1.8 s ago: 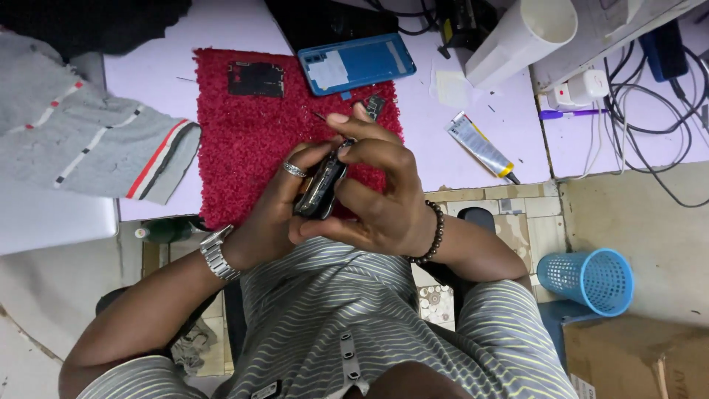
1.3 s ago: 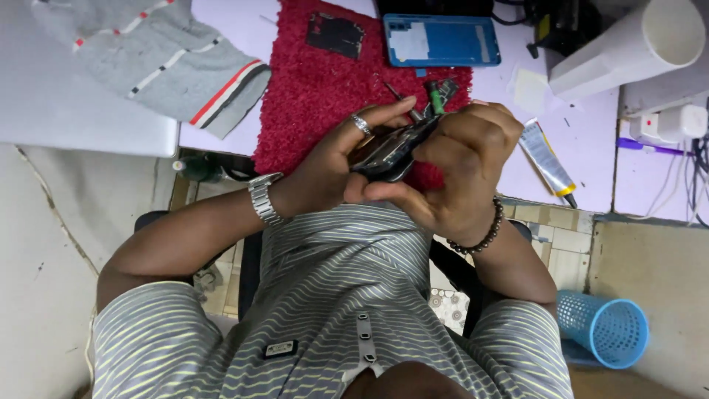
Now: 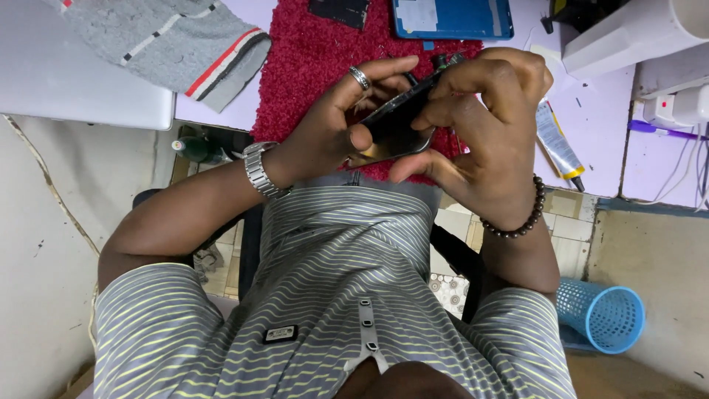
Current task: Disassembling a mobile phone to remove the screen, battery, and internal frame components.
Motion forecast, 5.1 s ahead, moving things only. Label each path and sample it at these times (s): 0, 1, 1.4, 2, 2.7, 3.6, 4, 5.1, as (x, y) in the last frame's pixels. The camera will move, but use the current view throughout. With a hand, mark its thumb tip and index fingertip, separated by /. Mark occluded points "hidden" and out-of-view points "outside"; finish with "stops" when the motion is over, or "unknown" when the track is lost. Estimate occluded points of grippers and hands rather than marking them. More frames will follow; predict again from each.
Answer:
phone mid-frame: (397, 105) (393, 101) (360, 75) (327, 66) (308, 77) (242, 31) (266, 40) (339, 99)
phone screen with orange flex cable: (401, 127) (404, 129) (396, 130) (356, 152) (403, 149) (603, 218) (666, 77) (461, 19)
left hand: (361, 145)/(412, 64) (374, 135)/(383, 47) (333, 89)/(366, 45) (294, 102)/(368, 62) (242, 82)/(361, 48) (142, 32)/outside (163, 29)/(318, 18) (290, 52)/(379, 80)
right hand: (391, 183)/(423, 118) (381, 178)/(424, 113) (382, 173)/(432, 119) (318, 172)/(427, 74) (352, 186)/(422, 114) (516, 212)/(662, 110) (639, 142)/(707, 39) outside

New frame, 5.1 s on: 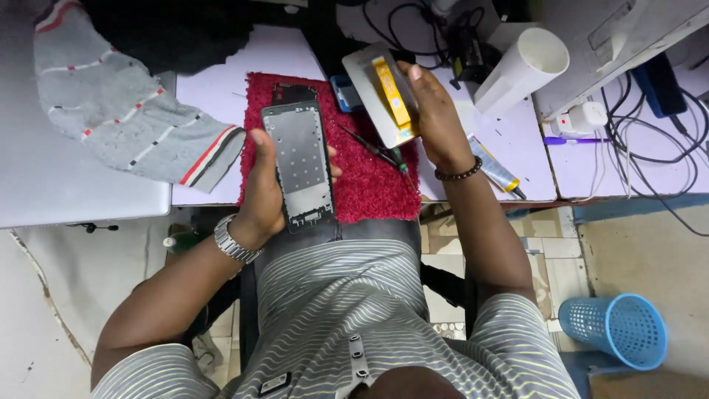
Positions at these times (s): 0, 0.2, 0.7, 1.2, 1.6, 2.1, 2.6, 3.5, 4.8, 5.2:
phone mid-frame: (299, 164) (307, 170) (309, 167) (306, 171) (304, 175) (306, 180) (303, 183) (305, 184) (306, 188) (311, 193)
phone screen with orange flex cable: (382, 94) (393, 96) (394, 78) (390, 85) (387, 91) stops
black flat-tip screwdriver: (371, 147) (371, 147) (371, 147) (371, 147) (360, 131) (331, 132) (316, 139) (314, 141) (314, 137) (309, 143)
left hand: (255, 137)/(328, 146) (271, 131)/(330, 141) (311, 146)/(323, 139) (308, 152)/(297, 111) (308, 161)/(309, 125) (313, 158)/(321, 145) (313, 159)/(320, 148) (315, 161)/(319, 147) (320, 165)/(324, 152) (325, 167)/(322, 154)
right hand: (415, 71)/(396, 65) (418, 65)/(395, 82) (405, 53)/(417, 57) (366, 113)/(370, 110) (357, 132)/(368, 131) (346, 135)/(325, 115) (334, 144)/(317, 136) (335, 142)/(313, 137) (325, 143)/(314, 129) (296, 141)/(292, 134)

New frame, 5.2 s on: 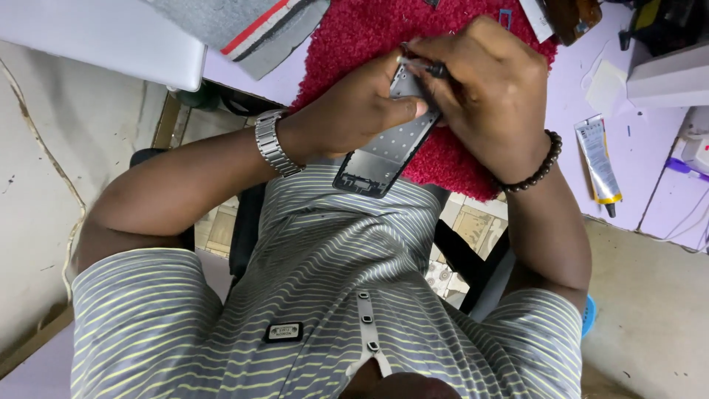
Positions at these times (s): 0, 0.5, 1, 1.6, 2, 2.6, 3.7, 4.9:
black flat-tip screwdriver: (434, 70) (412, 100) (559, 208) (475, 103) (412, 103) (613, 166) (438, 68) (470, 72)
left hand: (426, 105)/(428, 82) (434, 110)/(436, 87) (424, 105)/(407, 78) (429, 98)/(430, 85) (429, 105)/(432, 84) (427, 100)/(431, 88) (426, 101)/(437, 79) (426, 104)/(437, 79)
right hand: (415, 56)/(416, 45) (441, 63)/(423, 62) (520, 188)/(515, 192) (450, 77)/(458, 63) (433, 53)/(430, 53) (582, 93)/(563, 104) (457, 103)/(451, 68) (467, 66)/(420, 51)

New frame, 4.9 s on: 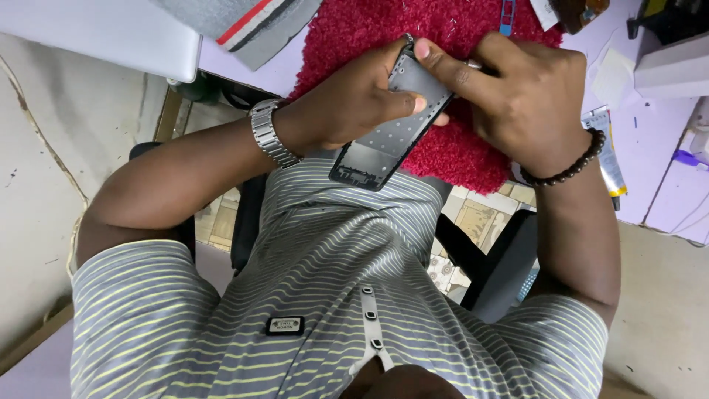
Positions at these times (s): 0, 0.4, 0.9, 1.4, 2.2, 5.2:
phone mid-frame: (393, 120) (393, 120) (392, 117) (387, 126) (405, 108) (436, 74)
black flat-tip screwdriver: (471, 65) (468, 67) (452, 75) (406, 62) (592, 88) (527, 125)
left hand: (425, 99)/(438, 73) (426, 98)/(435, 77) (428, 93)/(441, 72) (404, 103)/(414, 98) (429, 94)/(448, 50) unknown
right hand: (468, 59)/(420, 44) (447, 73)/(417, 46) (435, 73)/(433, 61) (407, 58)/(406, 58) (525, 81)/(574, 76) (575, 82)/(499, 88)

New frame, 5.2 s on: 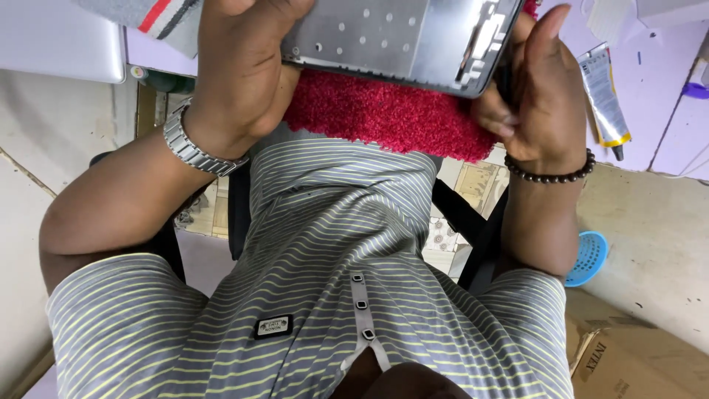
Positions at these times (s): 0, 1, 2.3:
phone mid-frame: (393, 33) (362, 63) (360, 61)
black flat-tip screwdriver: (505, 83) (431, 80) (430, 73)
right hand: (557, 23)/(469, 40) (449, 91)/(427, 52) (455, 92)/(427, 55)

